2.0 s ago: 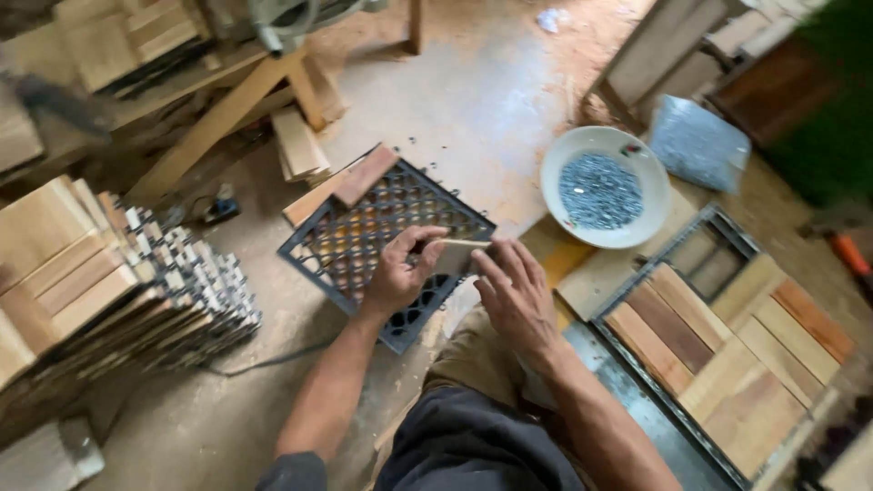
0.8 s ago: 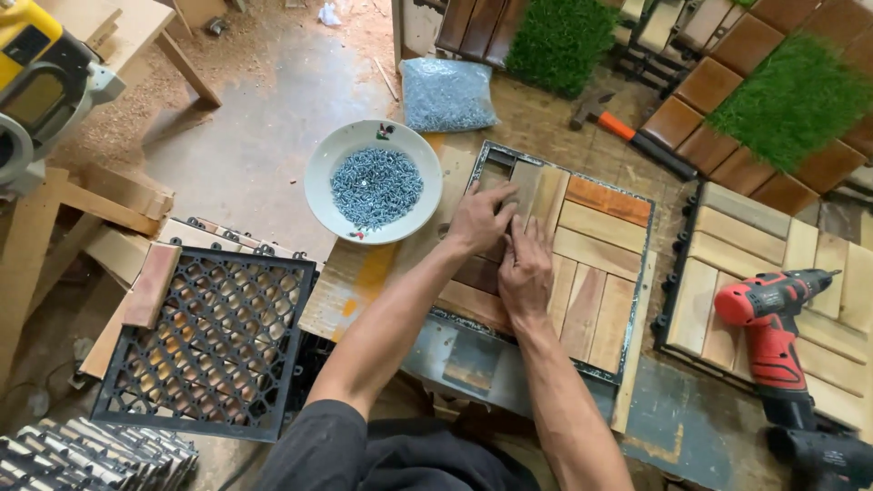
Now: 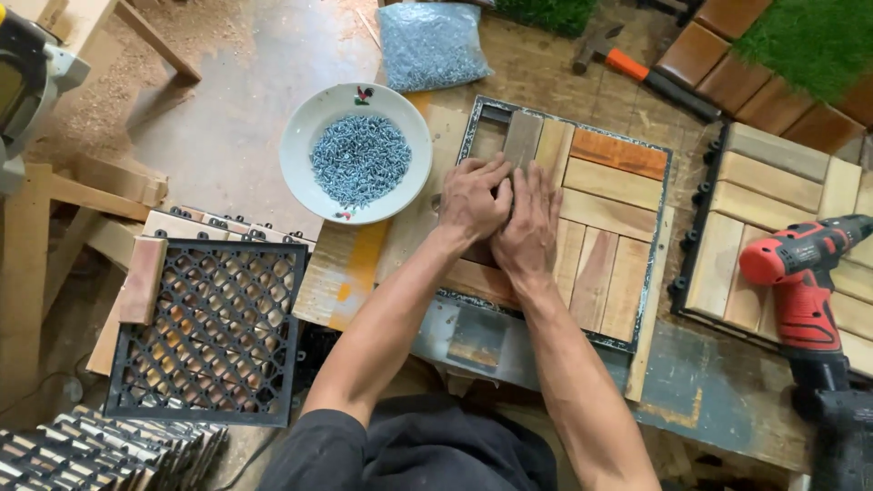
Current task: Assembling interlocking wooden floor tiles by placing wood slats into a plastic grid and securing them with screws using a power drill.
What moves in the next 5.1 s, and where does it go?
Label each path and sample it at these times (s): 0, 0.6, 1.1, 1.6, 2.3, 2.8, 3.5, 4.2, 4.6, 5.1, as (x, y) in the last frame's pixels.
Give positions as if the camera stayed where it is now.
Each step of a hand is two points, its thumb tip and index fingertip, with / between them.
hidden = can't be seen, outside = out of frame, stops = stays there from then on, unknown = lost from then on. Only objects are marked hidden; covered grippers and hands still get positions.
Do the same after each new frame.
reddish and pale wood slat: (142, 280) (142, 280) (135, 282) (190, 309) (478, 172) (483, 148) (484, 138) (491, 138) (492, 137) (486, 153)
left hand: (510, 182)/(511, 162) (499, 266)/(489, 225) (149, 325)/(104, 325) (139, 335)/(137, 332) (480, 166)/(467, 128) (481, 147)/(486, 141) (479, 161)/(475, 140) (499, 133)/(491, 127) (531, 155)/(516, 116) (555, 238)/(552, 188)
right hand: (494, 206)/(517, 171) (486, 252)/(508, 198) (249, 366)/(244, 319) (245, 358)/(210, 326) (454, 233)/(449, 210) (467, 206)/(491, 172) (473, 199)/(476, 173) (470, 199)/(472, 184) (476, 223)/(486, 200) (579, 230)/(590, 198)

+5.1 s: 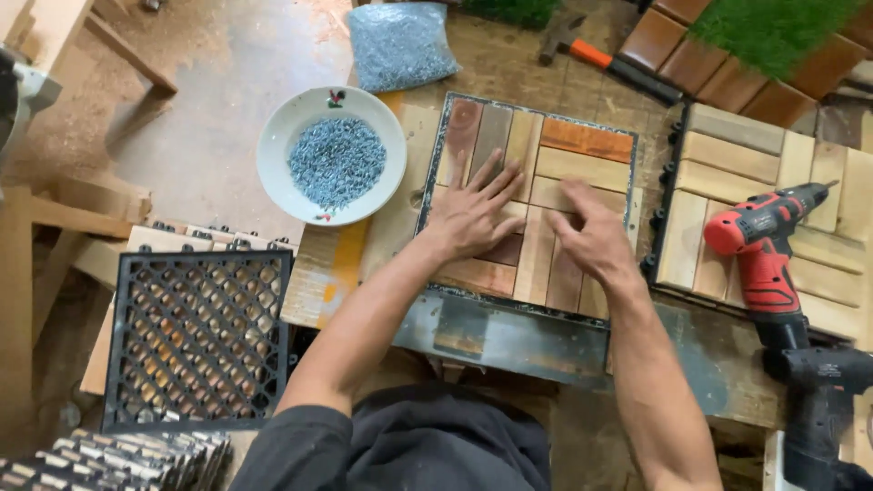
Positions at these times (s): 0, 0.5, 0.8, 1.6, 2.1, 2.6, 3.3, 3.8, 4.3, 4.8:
black plastic grid: (199, 338) (199, 338) (199, 338) (199, 338) (199, 338) (199, 338) (204, 329) (79, 301) (115, 347) (196, 297)
left hand: (528, 224)/(523, 177) (552, 242)/(546, 183) (557, 245)/(544, 177) (553, 257)/(547, 179) (525, 322)/(524, 226) (496, 313)/(483, 249) (282, 428)/(203, 428) (138, 475)/(150, 443) outside (143, 453)/(131, 430)
right hand: (551, 216)/(561, 183) (608, 220)/(613, 208) (621, 191)/(618, 182) (576, 197)/(613, 166) (531, 239)/(573, 195) (492, 259)/(540, 219) (266, 394)/(212, 413) (146, 360)/(119, 345) (266, 302)/(220, 304) (370, 301)/(353, 276)

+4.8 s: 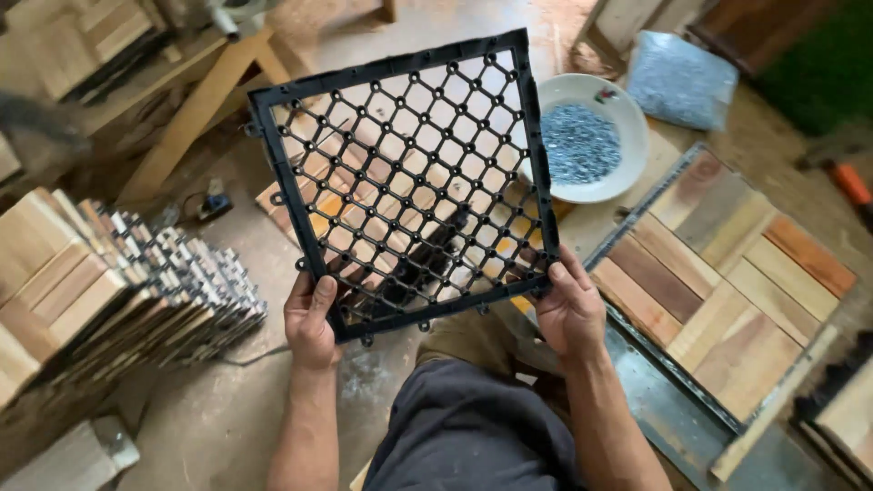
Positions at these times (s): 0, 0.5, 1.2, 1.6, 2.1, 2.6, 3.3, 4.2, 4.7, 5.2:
black plastic grid: (406, 184) (690, 245) (721, 281) (720, 277) (724, 278) (733, 280) (727, 282) (711, 282) (701, 290) (720, 282)
left hand: (331, 275)/(330, 252) (584, 225)/(576, 228) (647, 243)/(623, 233) (637, 238)/(617, 237) (625, 235)/(615, 236) (629, 233)/(641, 222) (726, 258)/(722, 205) (727, 204)/(743, 178) (748, 215)/(742, 181) (757, 230)/(765, 183)
right hand: (555, 271)/(553, 242) (734, 390)/(756, 378) (749, 406)/(771, 402) (751, 400)/(773, 397) (745, 400)/(785, 394) (681, 309)/(706, 279) (676, 314)/(694, 283) (731, 216)/(758, 195) (823, 260)/(860, 254) (718, 310)/(767, 286)

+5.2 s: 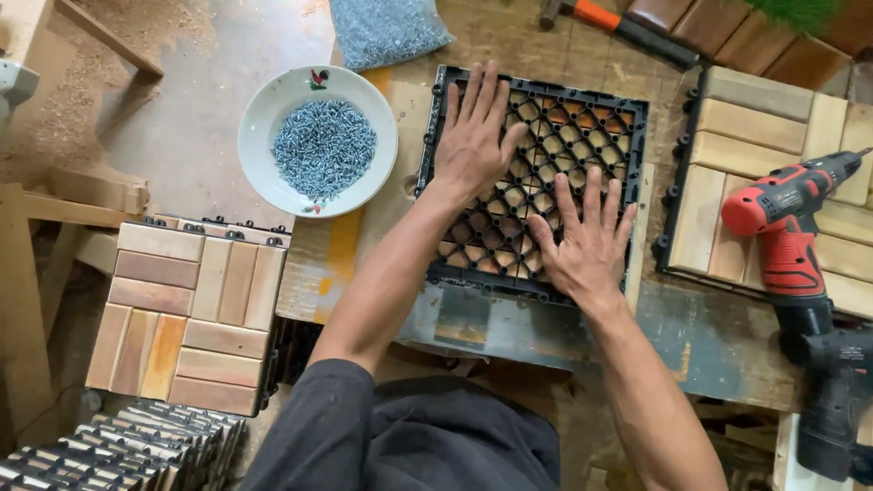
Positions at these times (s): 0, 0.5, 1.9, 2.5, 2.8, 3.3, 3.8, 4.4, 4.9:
black plastic grid: (535, 184) (536, 178) (523, 190) (533, 148) (534, 145) stops
square metal frame holding slats: (533, 187) (533, 187) (518, 198) (529, 154) (530, 151) (527, 144) stops
red and black cordless drill: (784, 214) (784, 214) (784, 214) (784, 214) (784, 214) (778, 218) (823, 212) (540, 275) (579, 304)
small metal screw: hidden hidden hidden hidden hidden hidden (323, 119) (411, 183) (432, 227)
left hand: (525, 125)/(505, 75) (526, 198)/(506, 144) (329, 152)/(309, 126) (339, 151)/(311, 126) (317, 145)/(314, 136) (313, 134)/(313, 134) (328, 132)/(325, 118) (393, 178)/(416, 184) (422, 221)/(441, 217)
right hand: (534, 223)/(560, 175) (537, 220)/(565, 174) (492, 317)/(501, 256) (495, 256)/(491, 211) (497, 265)/(508, 197) (745, 282)/(833, 205) (778, 234)/(802, 208) (506, 299)/(527, 218) (551, 344)/(569, 259)

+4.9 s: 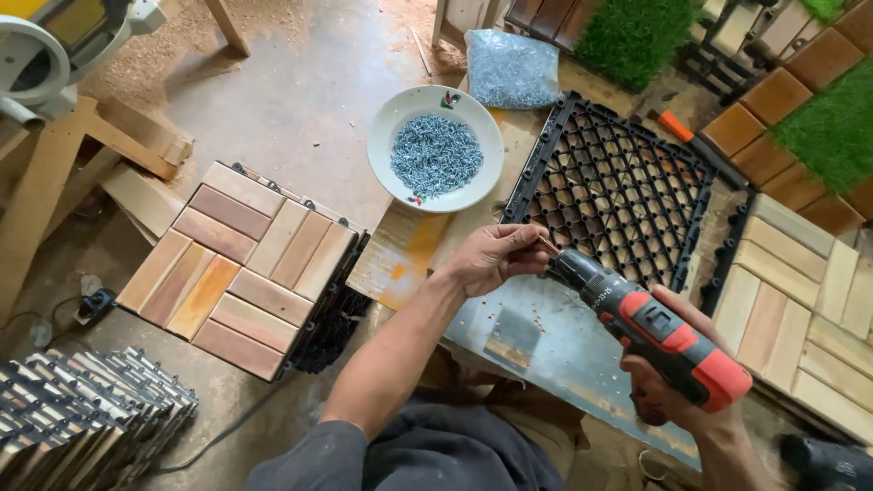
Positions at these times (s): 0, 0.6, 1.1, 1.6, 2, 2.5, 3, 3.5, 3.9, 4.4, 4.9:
red and black cordless drill: (655, 338) (700, 275) (686, 290) (691, 288) (693, 297) (692, 296) (684, 273) (661, 234) (632, 209) (611, 203) (599, 203)
small metal screw: (542, 239) (568, 229) (568, 243) (572, 240) (572, 244) (569, 242) (560, 248) (538, 232) hidden hidden hidden
left hand: (534, 232)/(547, 235) (558, 207)/(567, 203) (569, 248)/(573, 228) (575, 256)/(573, 231) (568, 251)/(568, 240) (565, 251)/(567, 240) (565, 263)/(571, 238) (520, 251)/(542, 212) (519, 254)/(537, 222) (515, 252)/(532, 222) (516, 249)/(534, 215)
right hand: (629, 365)/(662, 295) (675, 275)/(674, 254) (661, 288)/(658, 260) (668, 288)/(668, 269) (669, 301)/(664, 288) (667, 302)/(663, 272) (648, 286)/(642, 240) (626, 248)/(620, 225) (591, 232)/(591, 224) (570, 241)/(579, 228) (569, 245)/(571, 219)

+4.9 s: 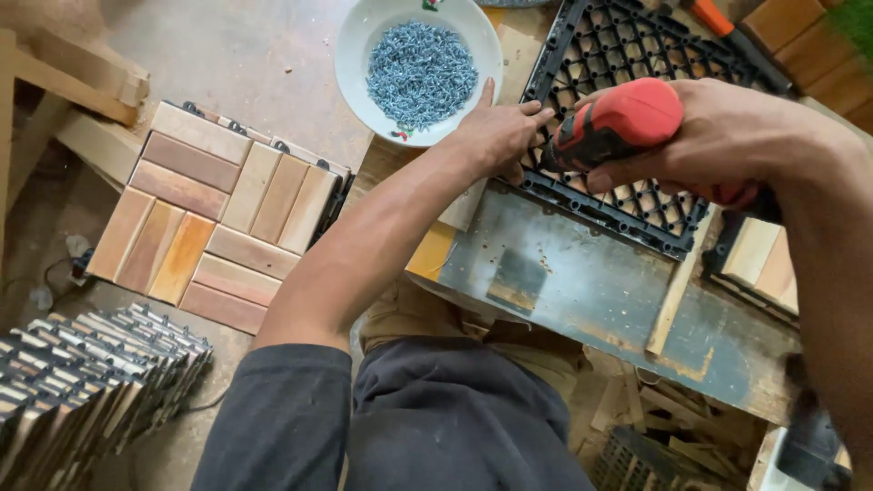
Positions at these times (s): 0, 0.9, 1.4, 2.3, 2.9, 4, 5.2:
red and black cordless drill: (625, 130) (812, 325) (756, 311) (736, 316) (767, 201) (735, 193) (784, 327)
small metal screw: hidden hidden (492, 95) (604, 211) (617, 184) hidden hidden
left hand: (519, 185)/(539, 142) (422, 61)/(417, 61) (493, 109)/(490, 91) (601, 196)/(596, 209) (592, 222)/(605, 143) (590, 198)/(602, 137) (629, 202)/(635, 201)
right hand: (587, 186)/(588, 151) (801, 330)/(787, 304) (738, 326)/(743, 271) (697, 337)/(742, 262) (712, 216)/(704, 179) (688, 239)/(687, 161) (757, 330)/(733, 316)

